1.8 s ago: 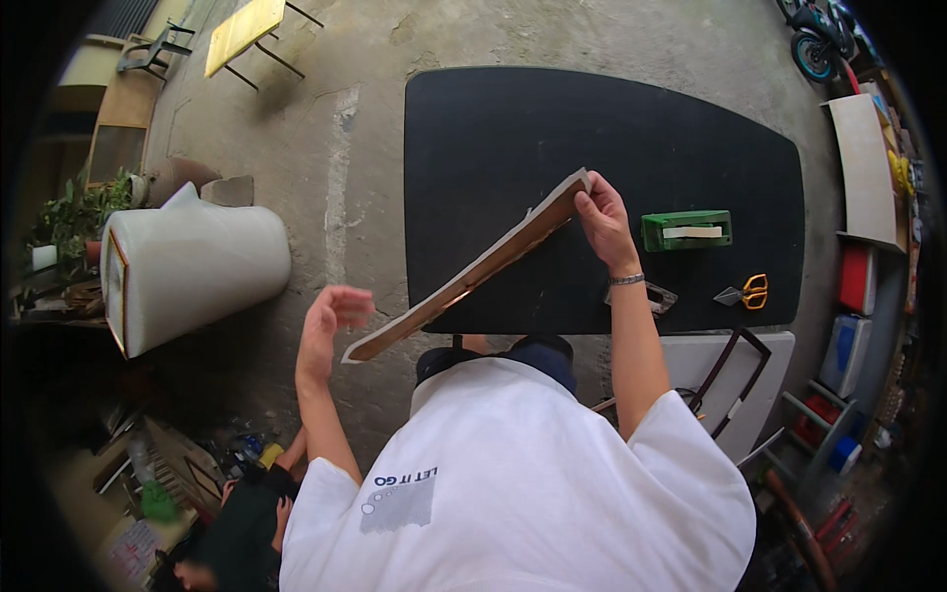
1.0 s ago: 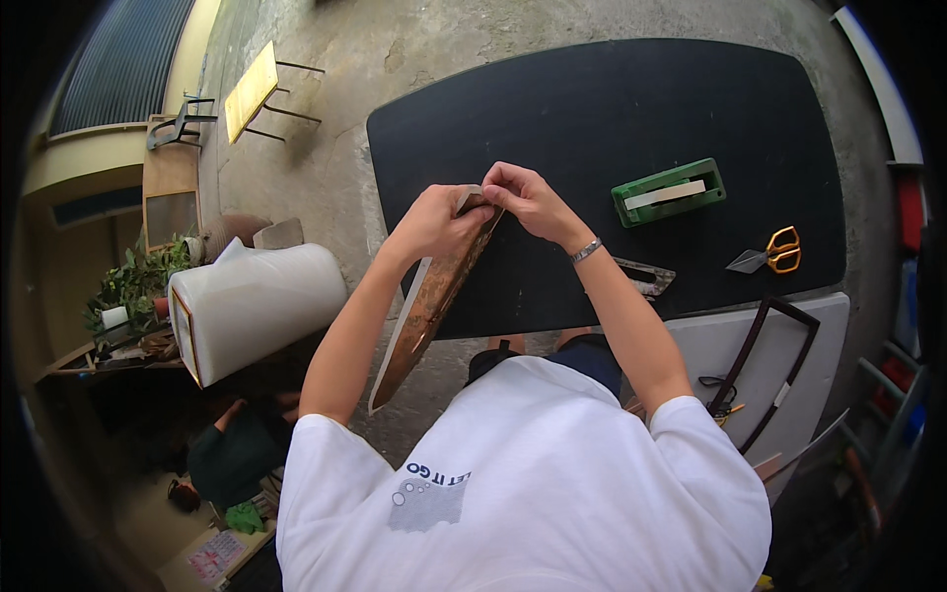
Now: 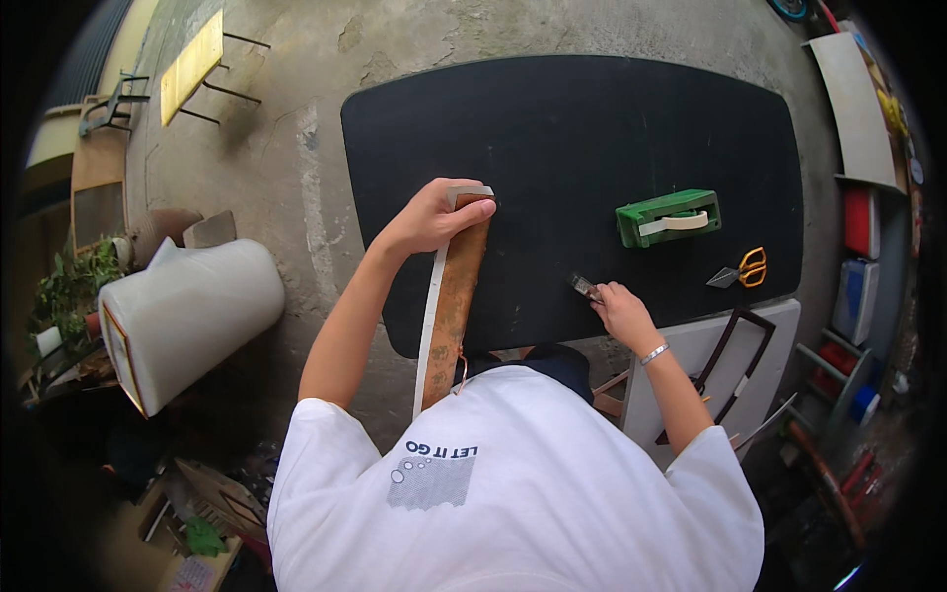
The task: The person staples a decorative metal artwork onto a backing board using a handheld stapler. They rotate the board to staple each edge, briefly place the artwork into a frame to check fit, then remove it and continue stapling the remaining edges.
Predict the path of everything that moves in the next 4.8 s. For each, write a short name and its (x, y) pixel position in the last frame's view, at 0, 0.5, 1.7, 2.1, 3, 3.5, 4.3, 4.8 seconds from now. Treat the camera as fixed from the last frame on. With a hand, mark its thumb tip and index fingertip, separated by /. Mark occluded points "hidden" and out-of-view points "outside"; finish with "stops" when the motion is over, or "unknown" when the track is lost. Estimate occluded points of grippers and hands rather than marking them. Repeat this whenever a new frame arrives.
copper artwork on backing board: (453, 300) (452, 298) (450, 305) (435, 304) (457, 312) (453, 314) (437, 311) (447, 318)
metal staple gun: (590, 292) (588, 261) (575, 176) (581, 267) (549, 236) (544, 229) (573, 282) (567, 261)
left hand: (498, 204)/(481, 218) (497, 201)/(487, 221) (488, 193)/(488, 213) (484, 215)/(470, 223) (499, 213)/(500, 227) (498, 212)/(503, 225) (478, 228)/(470, 237) (491, 234)/(484, 245)
right hand: (596, 305)/(602, 296) (589, 285)/(605, 277) (558, 201)/(585, 208) (578, 281)/(596, 284) (554, 261)/(580, 248) (542, 253)/(575, 244) (576, 297)/(593, 295) (565, 282)/(586, 278)

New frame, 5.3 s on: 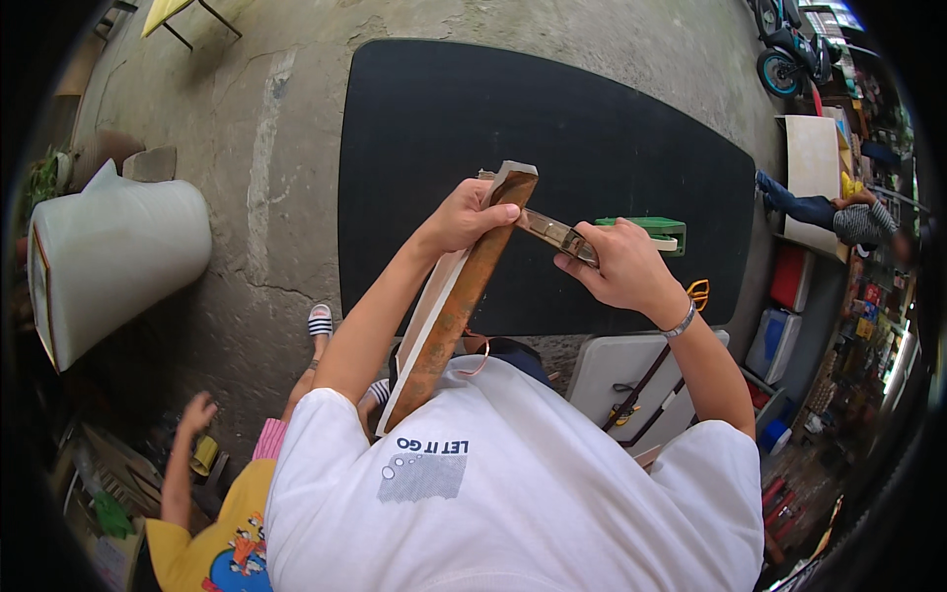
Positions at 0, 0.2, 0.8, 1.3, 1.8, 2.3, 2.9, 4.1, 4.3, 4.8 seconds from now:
copper artwork on backing board: (451, 296) (451, 297) (445, 288) (417, 267) (416, 259) (429, 263) (433, 269) (468, 256) (470, 251) (468, 268)
metal staple gun: (559, 237) (556, 236) (586, 234) (553, 276) (551, 285) (570, 304) (552, 301) stops
left hand: (518, 208)/(517, 221) (519, 209)/(522, 223) (504, 197)/(500, 204) (388, 295)/(387, 278) (375, 259)/(376, 241) (405, 351)/(398, 321) (417, 360)/(413, 330) (455, 373)/(446, 369) (456, 372)/(446, 370) (447, 379)/(453, 374)
right hand: (561, 260)/(590, 258) (559, 257)/(589, 256) (573, 250)/(590, 261) (535, 291)/(549, 283) (536, 306)/(550, 292) (520, 322)/(541, 310) (489, 357)/(496, 351) (450, 343)/(465, 346) (452, 342)/(467, 345) (460, 333)/(468, 335)

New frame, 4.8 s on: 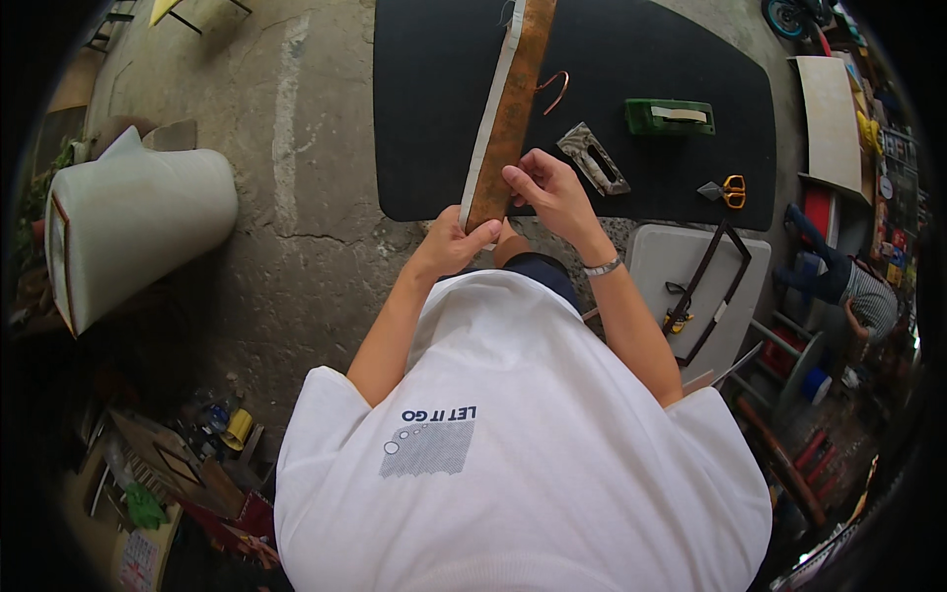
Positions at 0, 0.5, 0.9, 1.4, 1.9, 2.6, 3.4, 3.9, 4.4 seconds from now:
copper artwork on backing board: (509, 104) (505, 116) (505, 119) (506, 126) (506, 126) (495, 132) (490, 123) (490, 122) (484, 109)
metal staple gun: (593, 160) (586, 150) (589, 153) (585, 155) (552, 209) (541, 203) (521, 254) (518, 253) (572, 211)
left hand: (497, 226)/(502, 226) (496, 229)/(500, 229) (496, 234)/(500, 229) (496, 243)/(501, 229) (495, 240)/(502, 234) (483, 233)/(496, 226) (482, 231)/(497, 221) (482, 233)/(497, 220) (472, 225)/(483, 216)
right hand: (507, 169)/(514, 179) (583, 184)/(595, 163) (586, 167)/(595, 181) (578, 164)/(591, 177) (533, 244)/(547, 224) (488, 243)/(518, 224) (535, 274)/(555, 266) (530, 272)/(556, 264) (559, 223)/(586, 232)

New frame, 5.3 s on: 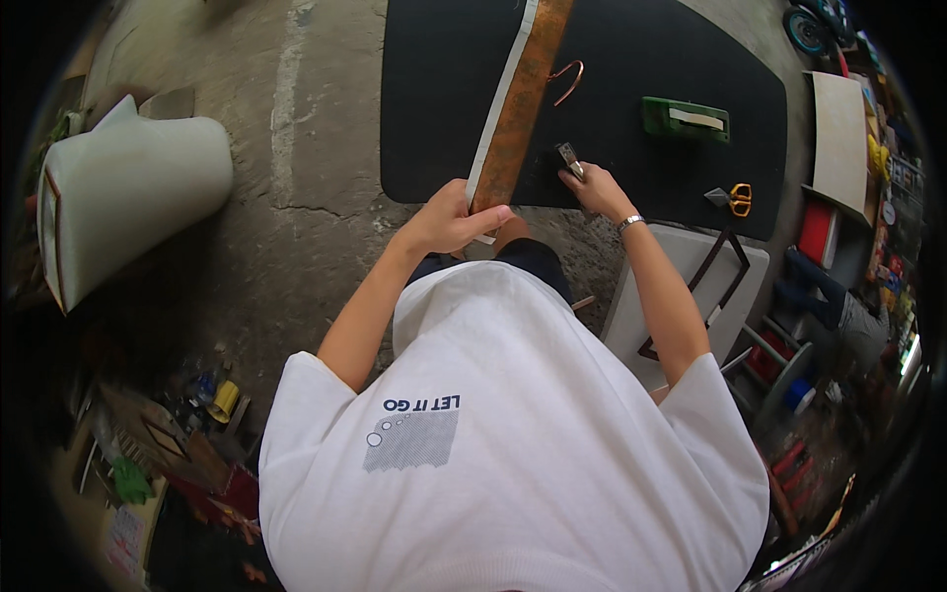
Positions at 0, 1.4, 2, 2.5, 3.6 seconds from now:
copper artwork on backing board: (519, 98) (479, 98) (459, 98) (509, 107) (519, 113)
metal staple gun: (570, 163) (587, 181) (575, 157) (585, 173) (554, 221)
left hand: (505, 213)/(497, 219) (466, 193)/(478, 185) (443, 183)/(435, 176) (508, 195)/(503, 200) (513, 195)/(525, 187)
right hand: (564, 175)/(579, 181) (574, 202)/(594, 212) (575, 173)/(589, 179) (579, 194)/(590, 195) (564, 242)/(585, 231)

